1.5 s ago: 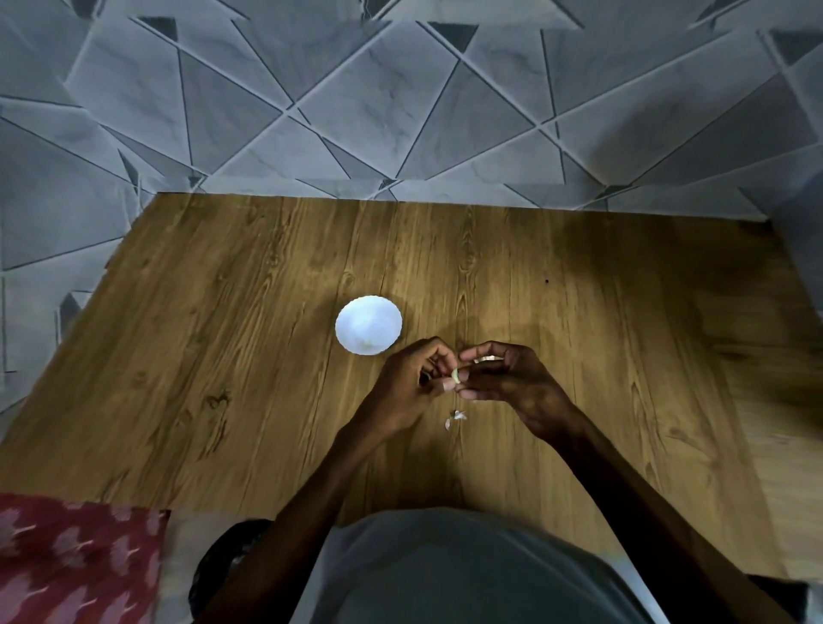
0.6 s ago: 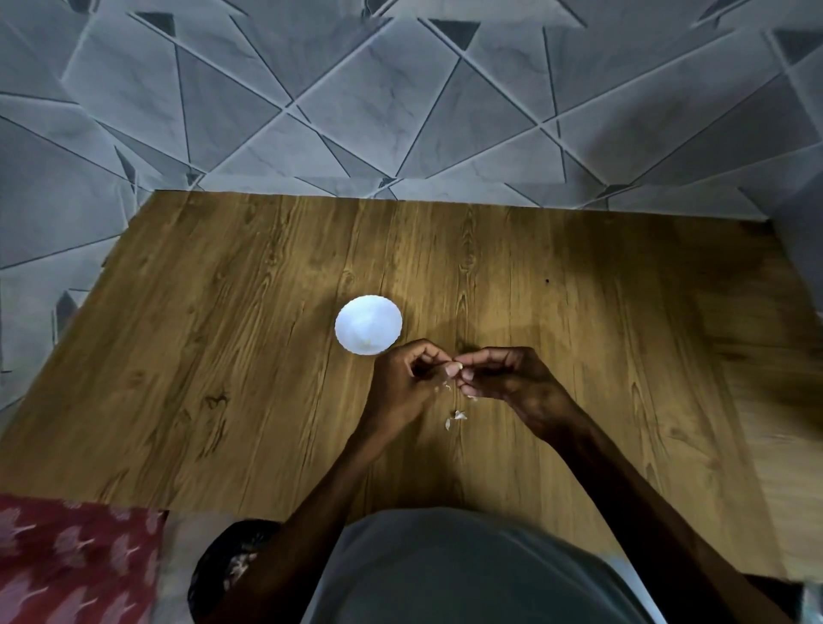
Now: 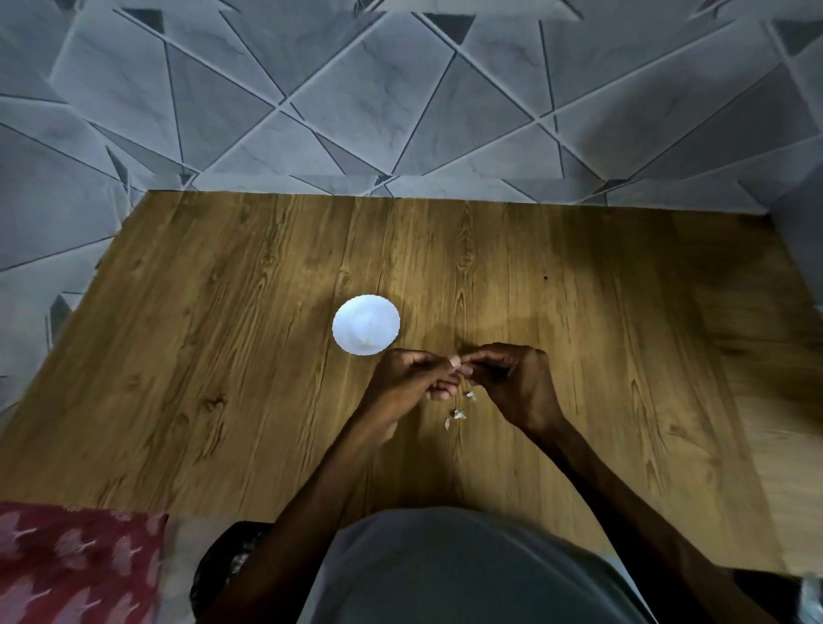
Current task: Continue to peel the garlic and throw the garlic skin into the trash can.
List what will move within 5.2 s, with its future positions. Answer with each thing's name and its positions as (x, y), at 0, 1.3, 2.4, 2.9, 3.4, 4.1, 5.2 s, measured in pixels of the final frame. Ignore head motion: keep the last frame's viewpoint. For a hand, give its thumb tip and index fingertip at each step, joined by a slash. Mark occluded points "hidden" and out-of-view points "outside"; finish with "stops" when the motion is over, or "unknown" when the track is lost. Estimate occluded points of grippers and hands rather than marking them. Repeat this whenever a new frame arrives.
left hand: (458, 359)/(459, 370) (449, 371)/(450, 379) (452, 392)/(444, 398) (456, 396)/(452, 393) (470, 378)/(467, 373) (453, 381)/(458, 387) (459, 381)/(458, 375)
right hand: (465, 367)/(456, 357) (464, 373)/(453, 372) (476, 371)/(467, 357) (481, 378)/(470, 363) (483, 386)/(473, 368) (480, 380)/(474, 369) (470, 378)/(465, 373)

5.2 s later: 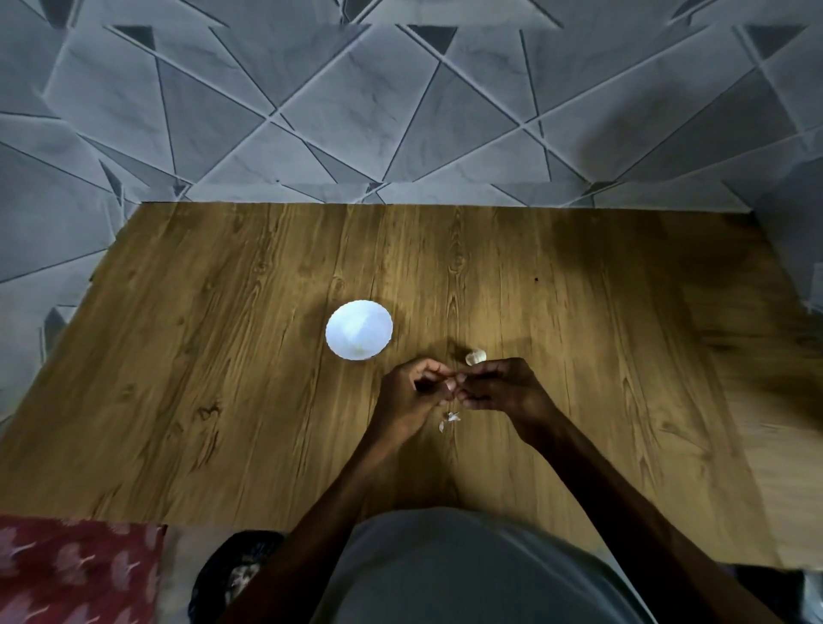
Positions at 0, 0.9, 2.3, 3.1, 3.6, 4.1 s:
bunch of garlic skins: (450, 418) (450, 418) hidden (357, 429) (359, 436) (341, 469)
left hand: (451, 382)/(450, 376) (400, 378)/(407, 377) (392, 410)/(411, 406) (358, 402)/(376, 392) (362, 408)/(381, 399) (340, 439)/(357, 429)
right hand: (462, 379)/(457, 375) (453, 390)/(447, 385) (399, 435)/(388, 440) (449, 385)/(441, 381) (440, 450)/(436, 443) (388, 444)/(383, 455)

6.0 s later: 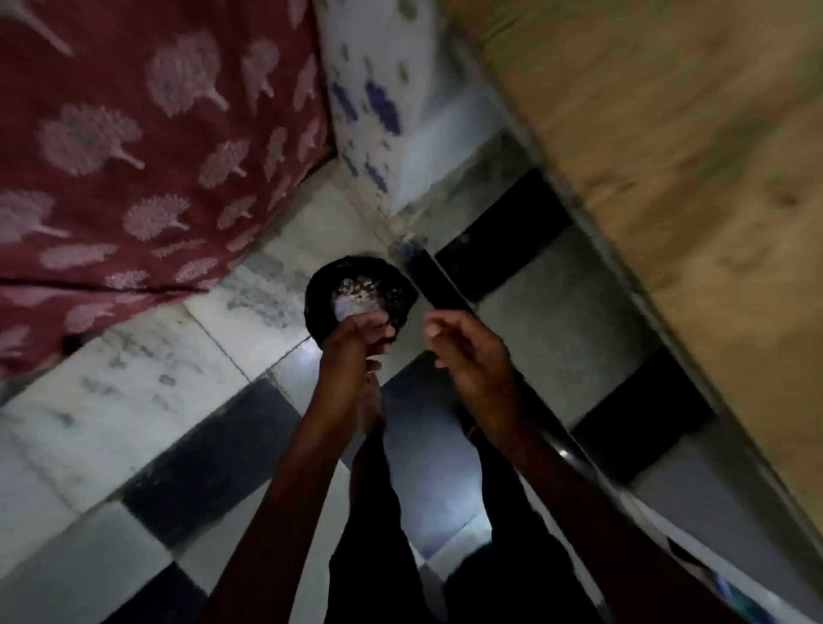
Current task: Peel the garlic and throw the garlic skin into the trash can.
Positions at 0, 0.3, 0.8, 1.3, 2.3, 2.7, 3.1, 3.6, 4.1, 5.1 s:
left hand: (371, 329)/(388, 317) (737, 411)/(786, 416) outside outside outside outside outside outside outside outside
right hand: (429, 330)/(422, 321) outside outside outside outside outside outside outside outside outside

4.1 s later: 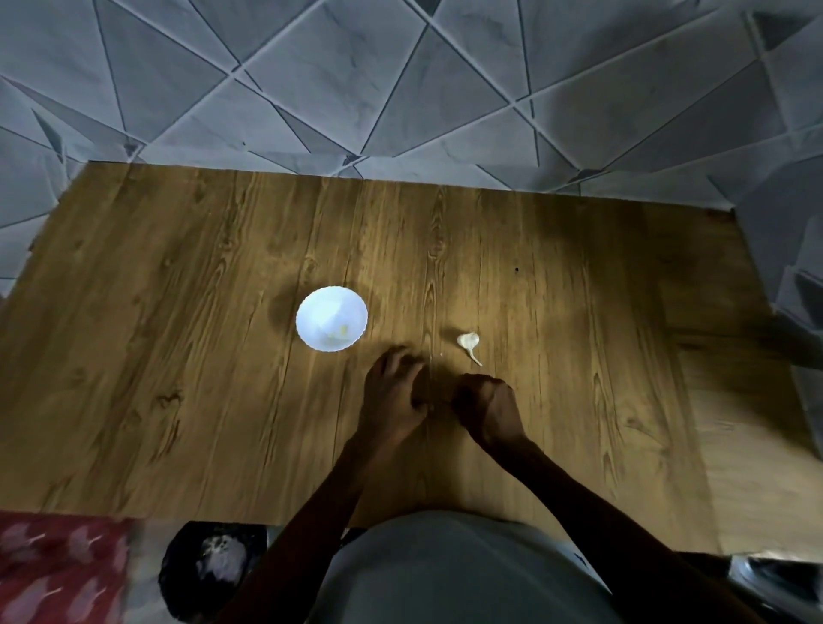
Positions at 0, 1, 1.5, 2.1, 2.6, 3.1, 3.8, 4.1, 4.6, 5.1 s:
garlic clove: (431, 381) (430, 416) (431, 415) (430, 398) (429, 392) (429, 386) stops
left hand: (431, 401)/(421, 360) (432, 412)/(420, 363) (431, 411)/(421, 364) (420, 406)/(426, 400) (428, 385)/(436, 384) (418, 393)/(425, 385) (416, 385)/(420, 377) (422, 380)/(425, 376) (407, 401)/(414, 389) (423, 385)/(431, 382)
right hand: (453, 398)/(451, 399) (464, 394)/(473, 380) (458, 391)/(476, 368) (445, 399)/(437, 396) (444, 388)/(438, 389) (440, 383)/(436, 382) (444, 379)/(437, 378) (442, 380)/(437, 384) (439, 388)/(427, 386) (441, 381)/(437, 384)

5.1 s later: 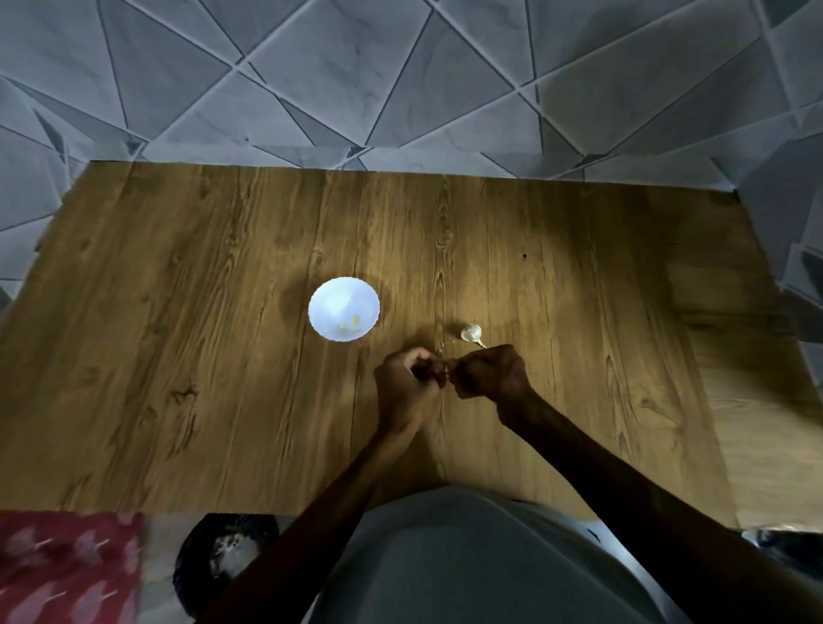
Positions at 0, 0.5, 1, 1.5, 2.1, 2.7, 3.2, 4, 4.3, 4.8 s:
garlic clove: (441, 370) (445, 366) (450, 361) (447, 357) (447, 357) (447, 359) (448, 355) (450, 356) (446, 352) (436, 349)
left hand: (439, 370)/(448, 367) (433, 362)/(442, 362) (440, 362)/(445, 355) (439, 357)/(443, 348) (442, 354)/(416, 335) (440, 362)/(444, 355) (440, 358)/(442, 355) (448, 357)/(447, 338) (439, 359)/(441, 351) (427, 358)/(429, 352)
right hand: (457, 366)/(453, 369) (454, 369)/(447, 367) (458, 360)/(451, 358) (454, 358)/(448, 360) (451, 354)/(448, 354) (457, 364)/(451, 356) (456, 357)/(451, 363) (458, 356)/(451, 359) (455, 339)/(452, 351) (444, 345)/(439, 356)

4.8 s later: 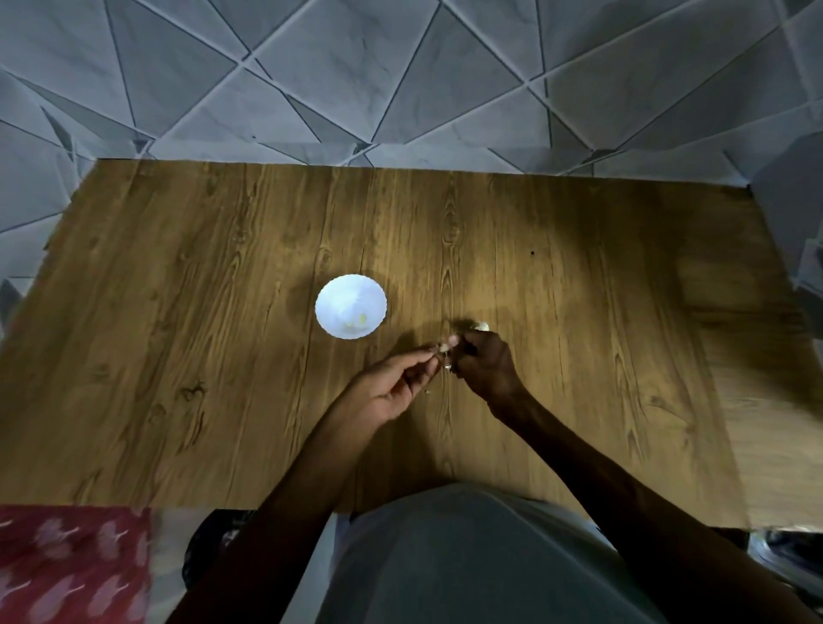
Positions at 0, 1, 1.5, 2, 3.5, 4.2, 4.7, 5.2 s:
garlic clove: (444, 347) (448, 365) (392, 362) (397, 355) stops
bunch of garlic skins: hidden hidden hidden hidden (435, 392) (409, 398) (391, 401) (360, 412)
left hand: (435, 357)/(437, 351) (410, 359)/(419, 362) (373, 375)/(375, 375) (373, 389)/(385, 381) (379, 402)/(386, 393) (386, 380)/(407, 374) (388, 378)/(404, 367) (360, 388)/(379, 373)
right hand: (452, 343)/(447, 354) (458, 360)/(453, 363) (401, 360)/(391, 363) (432, 395)/(430, 380) (460, 402)/(431, 372) (433, 399)/(418, 394) (436, 370)/(420, 364) (457, 400)/(444, 385)

